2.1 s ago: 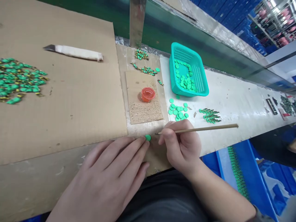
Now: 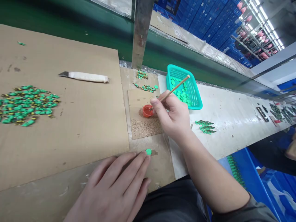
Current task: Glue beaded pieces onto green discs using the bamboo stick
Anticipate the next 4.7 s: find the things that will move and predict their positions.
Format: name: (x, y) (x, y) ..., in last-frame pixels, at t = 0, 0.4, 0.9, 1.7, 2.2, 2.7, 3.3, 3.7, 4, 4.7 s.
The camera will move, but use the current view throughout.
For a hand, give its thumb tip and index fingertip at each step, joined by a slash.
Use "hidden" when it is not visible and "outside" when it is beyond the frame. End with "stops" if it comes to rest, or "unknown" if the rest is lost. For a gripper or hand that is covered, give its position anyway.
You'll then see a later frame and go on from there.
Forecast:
bamboo stick with needle tip: (170, 93) (175, 93) (189, 149) (184, 150) (196, 104) (172, 93) (193, 133) (186, 147) stops
right hand: (151, 100)/(159, 112) (154, 99)/(162, 112) (160, 153)/(163, 162) (154, 154)/(159, 162) (165, 111)/(167, 120) (152, 99)/(159, 111) (164, 134)/(166, 144) (158, 151)/(161, 159) stops

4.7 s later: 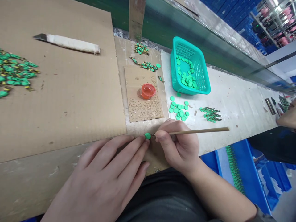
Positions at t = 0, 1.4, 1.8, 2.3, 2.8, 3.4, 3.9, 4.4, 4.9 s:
bamboo stick with needle tip: (190, 132) (187, 134) (186, 131) (189, 129) (204, 130) (172, 152) (189, 165) (189, 162) (202, 185)
left hand: (143, 167)/(148, 147) (142, 166)/(148, 149) (142, 167)/(147, 149) (141, 165)/(148, 149) (142, 163)/(150, 146) (144, 161)/(151, 144) (135, 161)/(140, 147) outside (115, 181)/(105, 153)
right hand: (156, 134)/(159, 143) (153, 137)/(159, 146) (154, 135)/(158, 143) (158, 133)/(161, 141) (168, 130)/(167, 134) (160, 144)/(156, 147) (169, 152)/(167, 156) (172, 155)/(170, 157) (171, 180)/(166, 183)

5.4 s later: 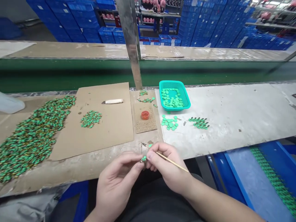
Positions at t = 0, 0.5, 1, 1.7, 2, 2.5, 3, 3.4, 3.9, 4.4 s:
bamboo stick with needle tip: (166, 158) (166, 164) (170, 134) (171, 135) (176, 133) (174, 133) (175, 128) (178, 133) (177, 137) (168, 133)
green and gold beaded piece: (144, 159) (142, 155) (150, 145) (152, 145) stops
left hand: (142, 161)/(142, 161) (139, 157)/(140, 157) (148, 146)/(148, 146) (150, 146)/(151, 146) (152, 147)/(152, 148) stops
right hand: (142, 154)/(148, 162) (161, 153)/(155, 145) (167, 139)/(167, 135) (163, 141)/(160, 144) (162, 142)/(161, 146) (155, 145)/(156, 152) (154, 145)/(158, 151) (157, 146)/(157, 148) (158, 147)/(154, 148) (154, 146)/(149, 149)

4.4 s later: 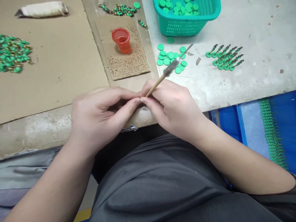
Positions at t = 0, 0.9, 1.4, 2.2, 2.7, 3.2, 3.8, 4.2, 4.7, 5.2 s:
bamboo stick with needle tip: (167, 73) (156, 53) (175, 66) (209, 89) (204, 102) (240, 108) (245, 105) (260, 106) outside hidden
green disc: (141, 100) (141, 100) (141, 100) (137, 103) (152, 99) hidden hidden hidden hidden hidden
green and gold beaded piece: (141, 99) (141, 99) (141, 99) (132, 96) (147, 87) hidden hidden hidden hidden hidden
left hand: (139, 100)/(140, 99) (137, 101)/(141, 100) (136, 101)/(140, 99) (130, 92)/(129, 96) (150, 76)/(139, 94) (216, 44)/(205, 55) (206, 59)/(207, 49) (205, 70)/(206, 62) outside (167, 55)/(161, 59)
right hand: (140, 98)/(133, 102) (139, 92)/(142, 100) unknown

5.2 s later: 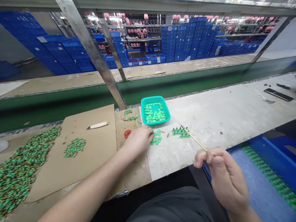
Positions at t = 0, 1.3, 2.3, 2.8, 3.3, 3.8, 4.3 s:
bamboo stick with needle tip: (200, 144) (137, 123) (132, 123) (144, 158) (142, 158) (140, 146) (129, 120)
left hand: (154, 135)/(151, 137) (127, 177)/(134, 169) (129, 177)/(134, 169) (132, 184)/(136, 172) (131, 183)/(137, 173) (131, 181)/(136, 171) (129, 178)/(134, 167)
right hand: (213, 155)/(206, 166) (127, 131)/(130, 136) (123, 130)/(126, 135) (131, 161)/(131, 165) (129, 161)/(130, 164) (132, 152)/(131, 155) (123, 129)/(128, 135)

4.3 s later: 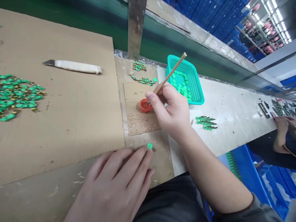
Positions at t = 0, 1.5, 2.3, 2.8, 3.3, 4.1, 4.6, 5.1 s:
bamboo stick with needle tip: (167, 79) (190, 143) (189, 142) (206, 144) (179, 165) (184, 176) (188, 180) (194, 186)
left hand: (146, 172)/(152, 155) (147, 174)/(151, 159) (146, 173)/(151, 159) (148, 169)/(153, 156) (150, 169)/(155, 158) outside outside unknown
right hand: (147, 92)/(155, 106) (158, 145)/(161, 153) (157, 146)/(161, 153) (174, 146)/(169, 147) (163, 155)/(153, 152) (169, 171)/(163, 172) unknown

